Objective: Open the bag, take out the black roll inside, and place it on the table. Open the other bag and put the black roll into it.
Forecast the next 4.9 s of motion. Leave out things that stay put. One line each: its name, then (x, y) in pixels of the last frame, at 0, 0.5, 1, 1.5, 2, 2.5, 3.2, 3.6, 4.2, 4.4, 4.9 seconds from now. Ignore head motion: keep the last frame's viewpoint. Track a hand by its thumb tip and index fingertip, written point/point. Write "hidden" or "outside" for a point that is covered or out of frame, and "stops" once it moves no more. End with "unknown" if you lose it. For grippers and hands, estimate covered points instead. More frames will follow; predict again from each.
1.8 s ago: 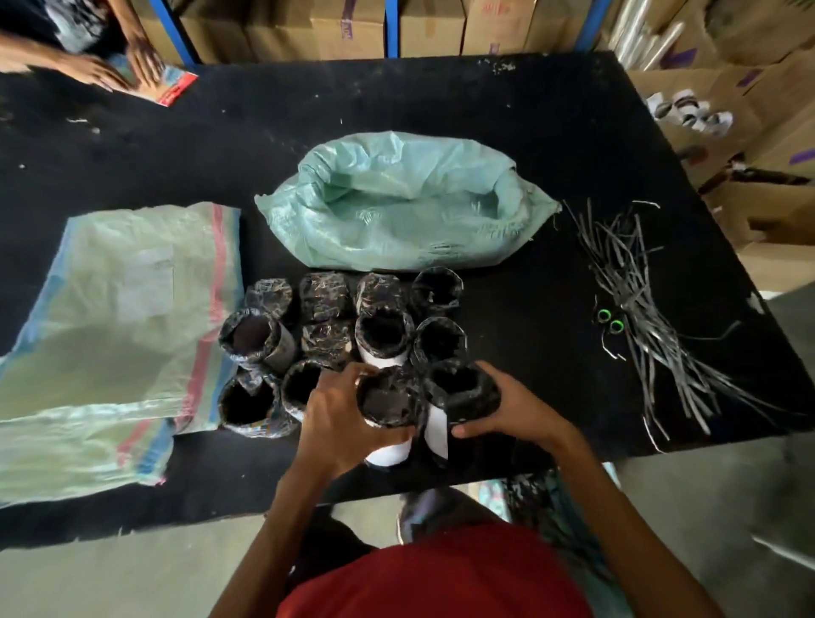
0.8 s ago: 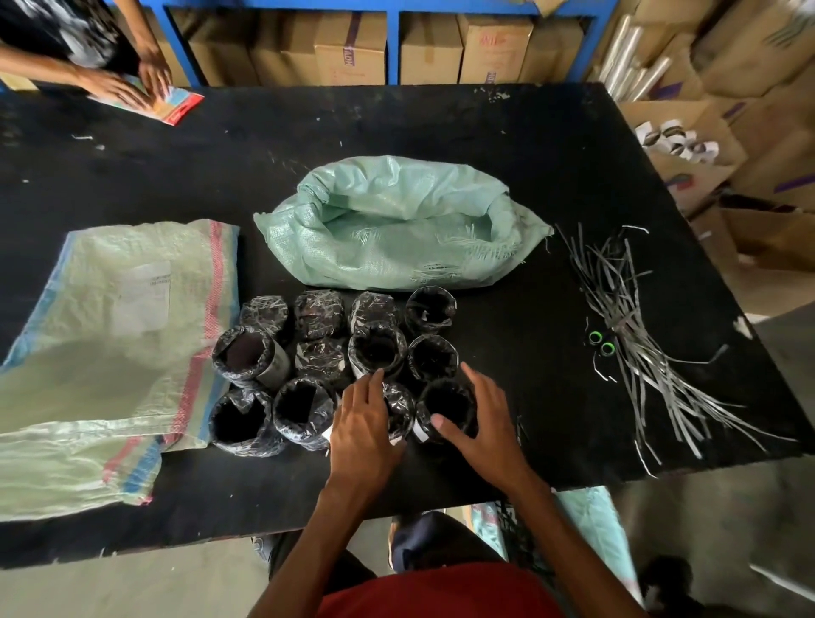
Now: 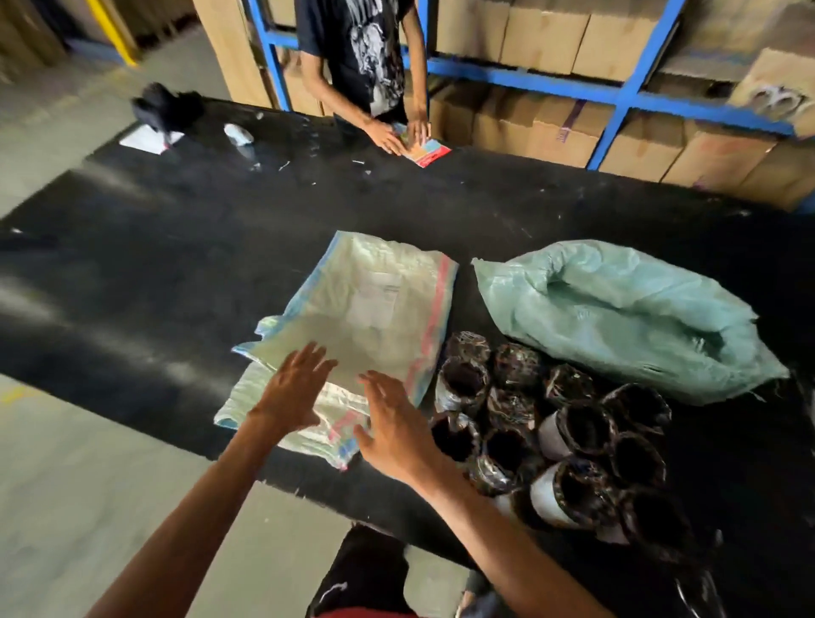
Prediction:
pale woven sack with pink and blue stripes: (357, 334) (346, 328) (345, 224) outside outside (765, 157) (777, 122) (686, 111) (745, 96) (710, 93) (713, 61)
left hand: (314, 420)/(330, 358) (302, 386)/(301, 388) (315, 128)/(319, 118) outside outside (797, 21)/outside outside/(732, 22) outside (660, 2)/(632, 11) outside outside
right hand: (354, 420)/(360, 372) (359, 419)/(347, 409) (418, 132)/(394, 98) outside outside outside outside outside outside outside outside

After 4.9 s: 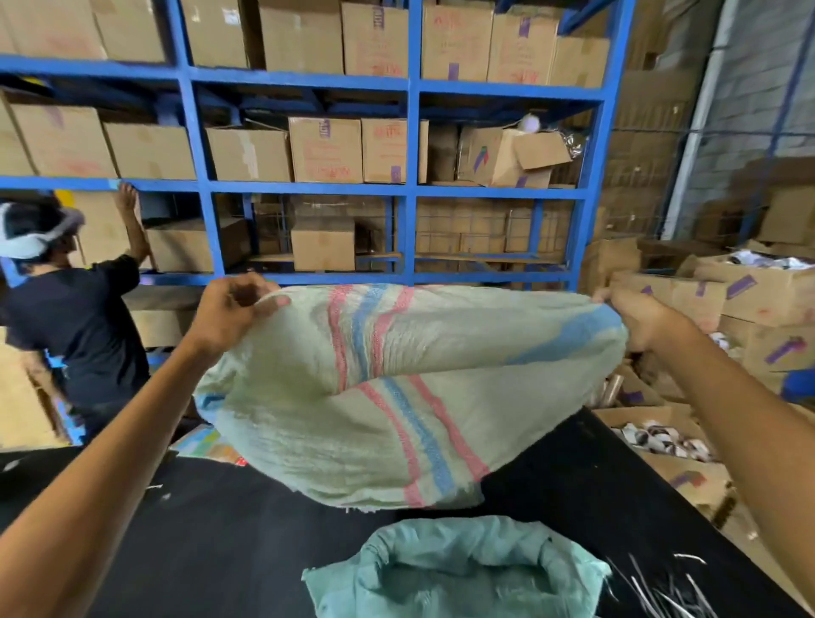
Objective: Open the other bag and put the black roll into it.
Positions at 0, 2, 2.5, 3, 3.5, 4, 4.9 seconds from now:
pale woven sack with pink and blue stripes: (407, 389) (418, 503) (406, 528) (400, 527) (403, 511) (395, 540) (407, 565)
left hand: (287, 299)/(275, 306) (308, 440)/(323, 436) (242, 475)/(254, 472) (238, 476)/(209, 485) (275, 467)/(288, 474) (225, 519)/(220, 495) (226, 545)/(240, 538)
right hand: (596, 315)/(583, 312) (503, 417)/(514, 403) (572, 437)/(569, 450) (557, 471)/(565, 481) (570, 455)/(549, 463) (561, 536)/(553, 505) (586, 491)/(576, 514)

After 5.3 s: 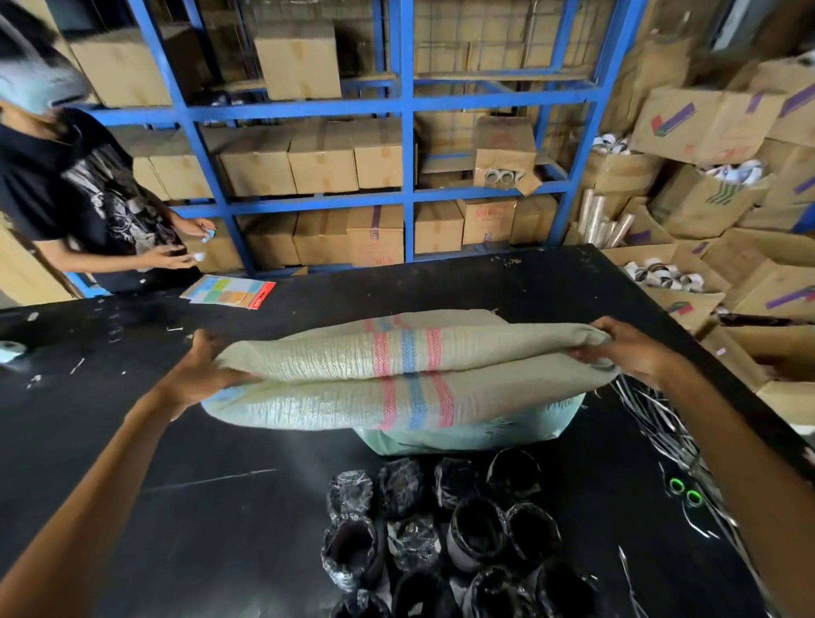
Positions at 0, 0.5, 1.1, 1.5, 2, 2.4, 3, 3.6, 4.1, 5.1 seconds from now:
pale woven sack with pink and blue stripes: (410, 372) (424, 408) (399, 392) (391, 399) (399, 380) (386, 390) (398, 378) (390, 399) (388, 376) (394, 406)
left hand: (257, 382)/(232, 348) (327, 371)/(339, 367) (246, 412)/(254, 398) (242, 393)/(242, 394) (199, 367)/(219, 368) (231, 400)/(201, 395) (199, 370)/(220, 371) (228, 411)/(222, 418) (200, 370)/(230, 358) (292, 415)/(300, 412)
right hand: (572, 360)/(578, 342) (507, 367)/(522, 361) (561, 359)/(549, 344) (539, 351)/(545, 360) (571, 314)/(557, 338) (547, 374)/(554, 361) (570, 321)/(559, 336) (533, 370)/(543, 366) (539, 324)/(527, 338) (495, 359)/(504, 356)

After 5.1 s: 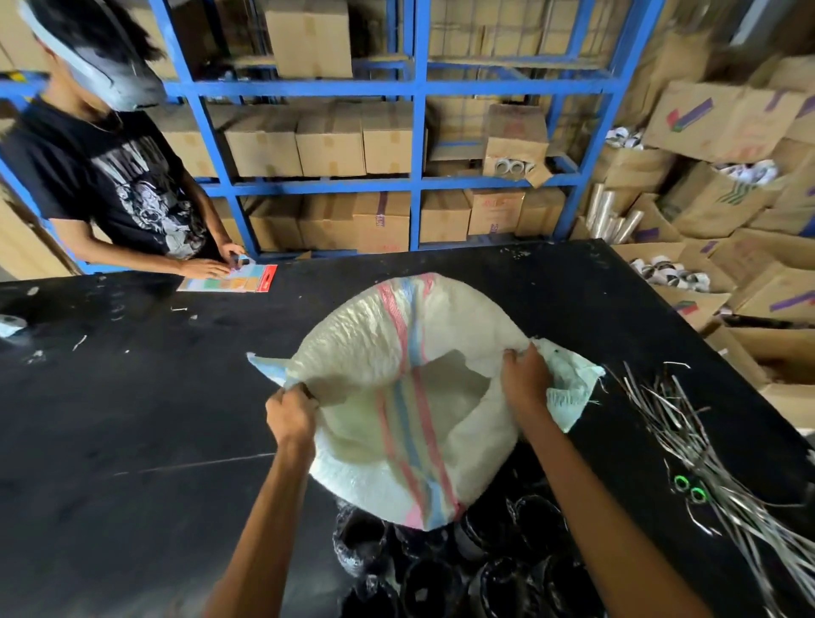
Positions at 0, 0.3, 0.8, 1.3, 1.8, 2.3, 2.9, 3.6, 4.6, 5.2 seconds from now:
pale woven sack with pink and blue stripes: (407, 395) (399, 362) (397, 386) (403, 403) (395, 401) (376, 382) (212, 405) (139, 542) (179, 527) (193, 521)
left hand: (305, 400)/(313, 398) (231, 337)/(255, 321) (255, 398)/(229, 370) (262, 398)/(268, 396) (221, 368)/(236, 367) (248, 371)/(218, 368) (15, 403)/(42, 422) outside (67, 574)/(98, 506) (108, 556)/(122, 505)
right hand: (512, 351)/(520, 349) (543, 310)/(526, 316) (533, 379)/(542, 336) (528, 379)/(532, 375) (563, 337)/(549, 349) (503, 359)/(529, 341) (353, 311)/(381, 287) (269, 433)/(292, 408) (296, 482)/(259, 441) (296, 497)/(275, 448)

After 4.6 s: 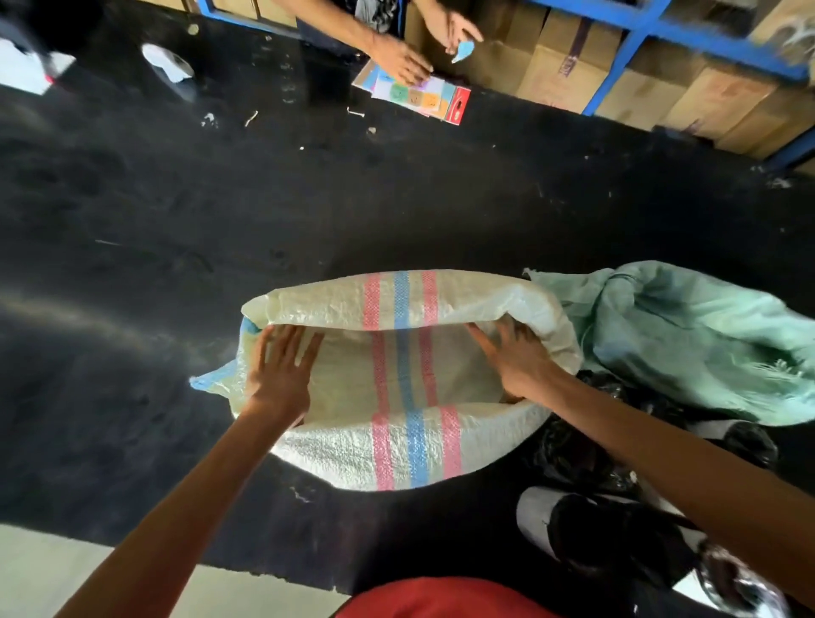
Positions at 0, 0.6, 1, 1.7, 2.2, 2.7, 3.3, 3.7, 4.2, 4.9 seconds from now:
black wrapped roll with white label: (567, 526) (567, 526) (567, 526) (587, 531) (443, 418) (361, 368) (328, 338) (314, 346) stops
black wrapped roll with white label: (656, 548) (656, 548) (656, 548) (680, 571) (526, 444) (467, 350) (503, 339) (500, 356) stops
black wrapped roll with white label: (567, 452) (567, 452) (567, 452) (567, 452) (567, 452) (567, 452) (567, 452) (567, 452) (567, 452) (598, 458)
black wrapped roll with white label: (695, 492) (695, 492) (695, 492) (695, 492) (695, 492) (695, 492) (695, 492) (695, 492) (695, 492) (728, 477)
left hand: (292, 377)/(317, 323) (327, 374)/(336, 330) (508, 443)/(511, 384) (625, 596)/(595, 519) (465, 408)/(467, 395) (396, 337)/(390, 359) (360, 341)/(308, 316) (351, 348)/(292, 330) (523, 418)/(518, 372) (643, 507)/(592, 426)
right hand: (497, 370)/(469, 315) (498, 386)/(484, 328) (631, 424)/(622, 381) (674, 614)/(722, 522) (535, 423)/(514, 404) (430, 321)/(452, 337) (483, 336)/(520, 319) (477, 353)/(514, 340) (627, 455)/(634, 411) (706, 493)/(791, 458)

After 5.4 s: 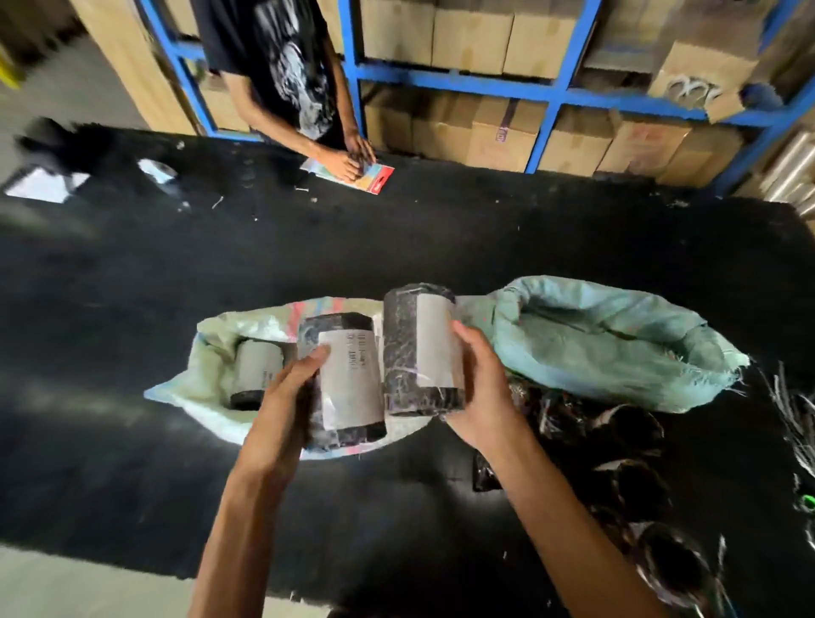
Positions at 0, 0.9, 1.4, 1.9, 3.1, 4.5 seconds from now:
black wrapped roll with white label: (609, 533) (609, 533) (609, 533) (609, 533) (576, 538) (339, 353)
black wrapped roll with white label: (341, 380) (292, 361) (299, 361) (289, 362) (296, 369) (296, 369)
black wrapped roll with white label: (422, 350) (360, 353) (364, 352) (366, 358) (372, 369) hidden
black wrapped roll: (486, 469) (486, 469) (486, 469) (486, 469) (514, 459) (242, 354)
left hand: (327, 351)/(345, 349) (302, 338)/(269, 345) (319, 355)/(279, 344) (310, 357)/(283, 332) (518, 506)/(510, 436) (256, 386)/(226, 335)
right hand: (441, 330)/(426, 324) (346, 334)/(383, 321) (347, 345)/(379, 319) (345, 365)/(358, 333) (578, 583)/(582, 491) (331, 318)/(366, 311)

